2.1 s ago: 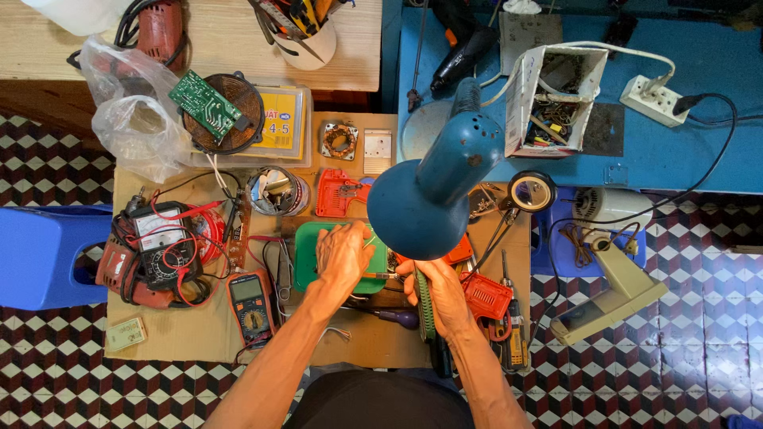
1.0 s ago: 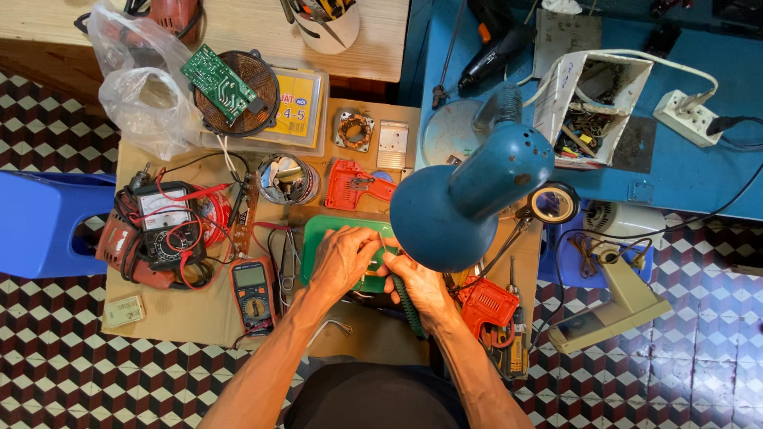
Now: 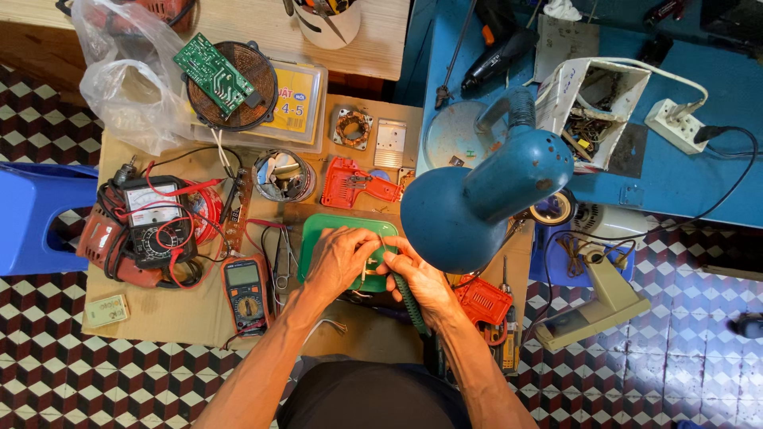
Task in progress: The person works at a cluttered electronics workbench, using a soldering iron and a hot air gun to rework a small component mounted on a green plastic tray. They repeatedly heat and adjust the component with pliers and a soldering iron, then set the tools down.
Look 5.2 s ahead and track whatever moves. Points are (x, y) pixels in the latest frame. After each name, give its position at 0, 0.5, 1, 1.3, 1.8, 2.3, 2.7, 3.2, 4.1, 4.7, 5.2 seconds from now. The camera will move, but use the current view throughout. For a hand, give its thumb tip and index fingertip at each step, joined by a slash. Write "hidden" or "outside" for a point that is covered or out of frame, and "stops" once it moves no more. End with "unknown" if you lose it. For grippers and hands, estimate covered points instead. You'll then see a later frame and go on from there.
green utility knife: (409, 302) (412, 298) (420, 295) (411, 297) (416, 296) (415, 298) (426, 288) (412, 296) (389, 309) (385, 307) (381, 309)
right hand: (388, 254)/(384, 242) (390, 254)/(383, 244) (401, 247)/(394, 237) (389, 254)/(386, 239) (393, 254)/(386, 245) (394, 253)/(387, 245) (402, 247)/(394, 238) (406, 247)/(398, 245) (395, 254)/(394, 240) (380, 244)/(390, 238) (383, 240)/(380, 239)

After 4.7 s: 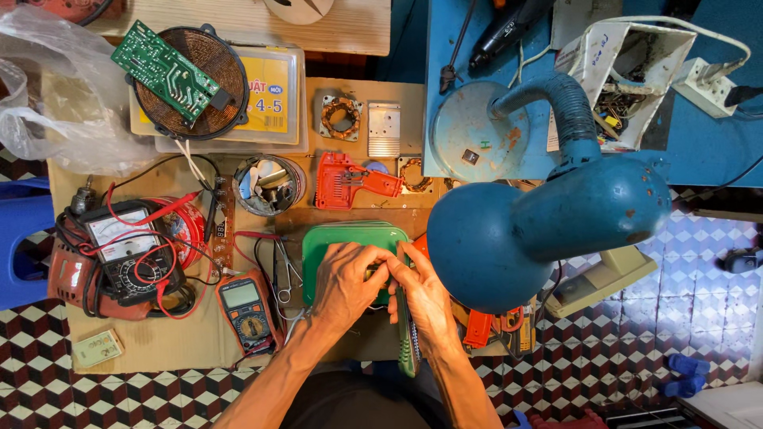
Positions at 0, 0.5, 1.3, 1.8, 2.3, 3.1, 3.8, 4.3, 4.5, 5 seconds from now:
green utility knife: (407, 328) (403, 331) (401, 331) (402, 335) (398, 335) (419, 336) hidden hidden hidden (473, 360)
right hand: (393, 262)/(400, 244) (396, 256)/(390, 247) (397, 259)/(385, 268) (401, 259)/(387, 268) (401, 261)/(387, 261) (409, 261)/(410, 279) (398, 268)/(400, 255) (400, 260)/(399, 259) (400, 259)/(401, 255) (495, 303)/(477, 293)

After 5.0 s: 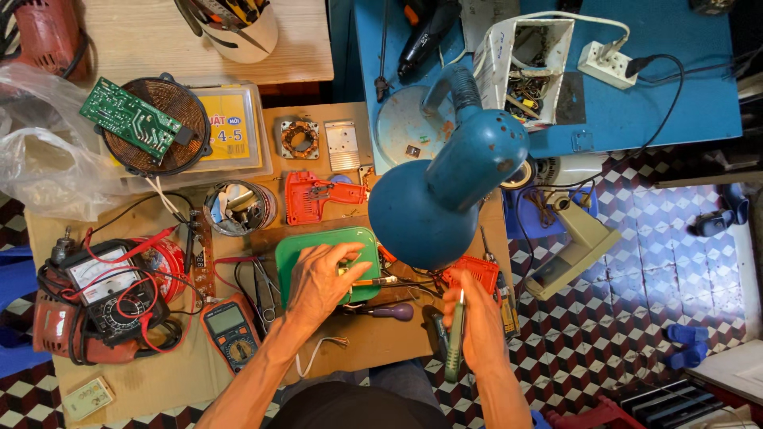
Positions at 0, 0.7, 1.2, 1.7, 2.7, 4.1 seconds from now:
green utility knife: (455, 336) (393, 328) (376, 332) stops
small grey transformer with copper prongs: (355, 276) (349, 289) (346, 289) (339, 283) (349, 280) (342, 282)
left hand: (365, 266)/(358, 248) (332, 266)/(332, 252) (350, 263)/(349, 254) (335, 300)/(323, 268) (352, 301)/(349, 260) (349, 304)/(329, 254)
right hand: (468, 281)/(453, 277) (407, 323)/(402, 319) (423, 308)/(420, 300) (410, 275)/(403, 272) (383, 306)/(393, 280) (387, 273)/(380, 272)

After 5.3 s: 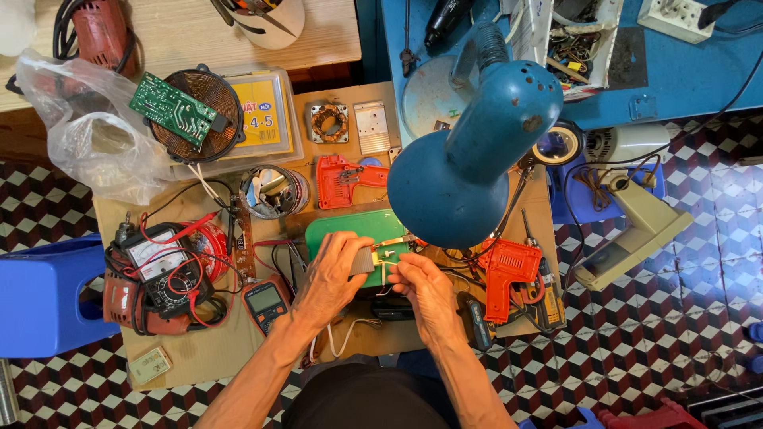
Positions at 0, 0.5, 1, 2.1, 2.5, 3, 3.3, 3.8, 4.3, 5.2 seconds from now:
small grey transformer with copper prongs: (367, 259) (363, 260) (362, 260) (384, 246) (383, 247) (384, 246) stops
left hand: (363, 277)/(369, 241) (363, 279)/(360, 241) (362, 278)/(361, 242) (393, 276)/(397, 259) (397, 268)/(393, 271) (391, 271)/(394, 270) (406, 269)/(399, 267) (405, 270)/(401, 265) (409, 270)/(402, 262) (407, 263)/(400, 259)
right hand: (403, 264)/(398, 257) (396, 267)/(392, 269) (396, 266)/(390, 266) (419, 272)/(411, 262) (426, 268)/(418, 258) (433, 268)/(422, 260) (430, 268)/(417, 261) (424, 267)/(414, 263) (419, 261)/(411, 263) (424, 262)/(413, 256)

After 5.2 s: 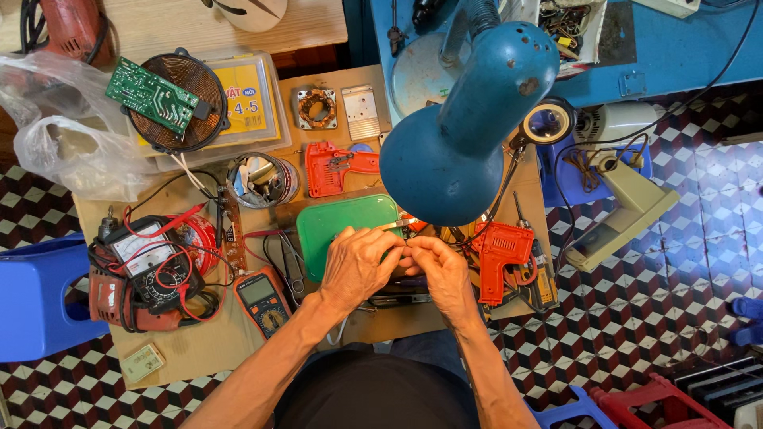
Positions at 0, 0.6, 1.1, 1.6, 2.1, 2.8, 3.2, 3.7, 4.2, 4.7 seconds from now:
small grey transformer with copper prongs: (381, 229) (382, 229) (381, 229) (382, 229) (391, 228) (403, 230) (407, 227) (383, 254) (352, 259) (346, 253)
orange soldering gun: (418, 225) (418, 225) (418, 225) (418, 225) (418, 225) (418, 225) (418, 225) (479, 205) (472, 215) (455, 223)
left hand: (401, 249)/(394, 245) (403, 250)/(396, 246) (402, 248)/(396, 247) (401, 247)/(396, 248) (399, 248)/(395, 246) (410, 255)/(408, 244) (416, 251)/(416, 239) (383, 282)/(379, 219) (351, 279)/(350, 240) (346, 273)/(342, 237)
right hand: (418, 248)/(407, 243) (413, 246)/(406, 246) (416, 241)/(406, 245) (417, 290)/(419, 286) (432, 292)/(436, 296) (457, 226)/(451, 222) (434, 212)/(429, 213) (432, 197)/(427, 205) (440, 182)/(429, 194) (458, 195)/(457, 195)

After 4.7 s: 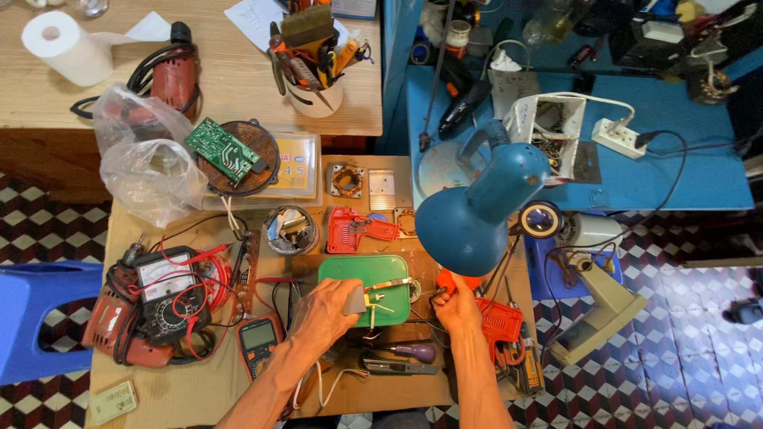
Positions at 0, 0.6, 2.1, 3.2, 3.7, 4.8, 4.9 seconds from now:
small grey transformer with copper prongs: (359, 299) (371, 296) (363, 292) (355, 286) stops
orange soldering gun: (458, 280) (524, 372) (468, 313) (456, 312) stops
left hand: (356, 318)/(358, 284) (367, 312)/(368, 278) (367, 322)/(365, 301) (373, 315)/(373, 294) (380, 306)/(386, 290) (382, 297)/(378, 297) (381, 297)/(378, 298)
right hand: (454, 270)/(452, 270) (487, 386)/(485, 362) (438, 328)/(444, 323) (431, 325)/(430, 320) (428, 320)/(431, 332) (428, 317)/(430, 317) (428, 316)/(430, 316)

